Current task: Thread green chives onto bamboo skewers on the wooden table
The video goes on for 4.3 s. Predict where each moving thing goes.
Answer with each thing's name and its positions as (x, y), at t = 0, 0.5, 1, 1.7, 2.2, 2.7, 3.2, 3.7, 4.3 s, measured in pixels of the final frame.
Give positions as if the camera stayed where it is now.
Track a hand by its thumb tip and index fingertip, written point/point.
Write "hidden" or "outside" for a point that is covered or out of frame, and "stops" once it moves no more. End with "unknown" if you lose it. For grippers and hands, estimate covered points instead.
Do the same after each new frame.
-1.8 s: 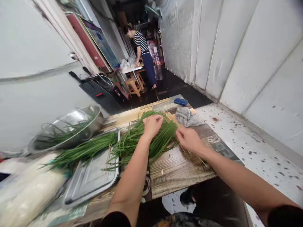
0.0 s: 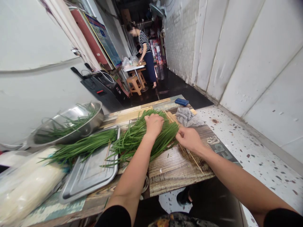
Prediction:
left hand: (164, 121)/(164, 123) (162, 122)/(163, 122) (162, 119)/(163, 120) (162, 118)/(163, 118) (163, 117)/(165, 119) (163, 117)/(165, 120) (164, 120)/(165, 119) (160, 124)/(164, 121) (153, 124)/(157, 121)

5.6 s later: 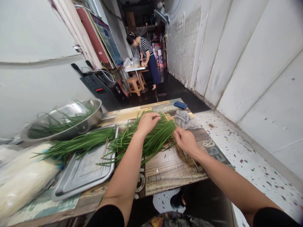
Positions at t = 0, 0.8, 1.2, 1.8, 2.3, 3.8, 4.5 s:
left hand: (160, 118)/(161, 117) (161, 117)/(164, 116) (159, 118)/(162, 116) (160, 118)/(163, 117) (160, 118)/(164, 117) (165, 128)/(164, 128) (156, 112)/(157, 111)

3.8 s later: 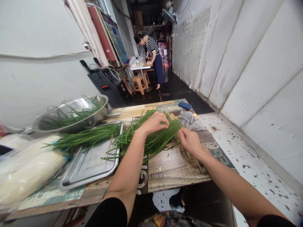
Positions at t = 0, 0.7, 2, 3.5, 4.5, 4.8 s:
bamboo skewer threaded with green chives: (169, 131) (167, 129) (168, 129) (169, 129) (166, 137) (169, 136)
left hand: (169, 128)/(169, 128) (161, 112)/(162, 110) (169, 116)/(168, 116) (173, 127)/(174, 122) (156, 122)/(159, 123) (148, 119)/(151, 120)

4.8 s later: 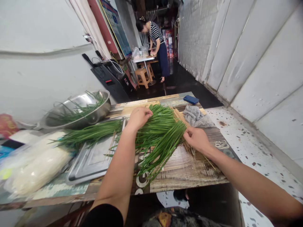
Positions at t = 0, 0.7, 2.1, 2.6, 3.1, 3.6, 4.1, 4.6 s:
left hand: (150, 116)/(153, 116) (172, 119)/(172, 120) (172, 116)/(172, 116) (173, 118)/(173, 117) (172, 120)/(174, 118) (168, 119)/(169, 120) (170, 117)/(171, 116) (172, 118)/(173, 117)

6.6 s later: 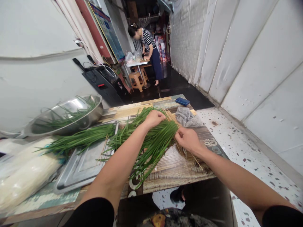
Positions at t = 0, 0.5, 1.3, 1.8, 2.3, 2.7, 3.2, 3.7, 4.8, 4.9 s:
left hand: (165, 118)/(165, 119) (165, 118)/(165, 120) (166, 120)/(166, 120) (159, 118)/(160, 120) (161, 119)/(161, 120) (162, 117)/(163, 118) (164, 118)/(165, 119) (165, 119)/(166, 119) (158, 116)/(161, 116) (156, 113)/(157, 114)

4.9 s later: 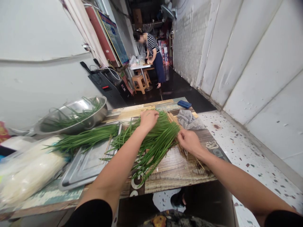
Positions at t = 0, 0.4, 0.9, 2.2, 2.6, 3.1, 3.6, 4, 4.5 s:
left hand: (158, 115)/(159, 116) (159, 117)/(159, 119) (160, 120)/(160, 122) (165, 121)/(166, 119) (167, 125)/(169, 124) (162, 120)/(162, 120) (163, 117)/(164, 120) (165, 120)/(167, 120) (165, 121)/(166, 120)

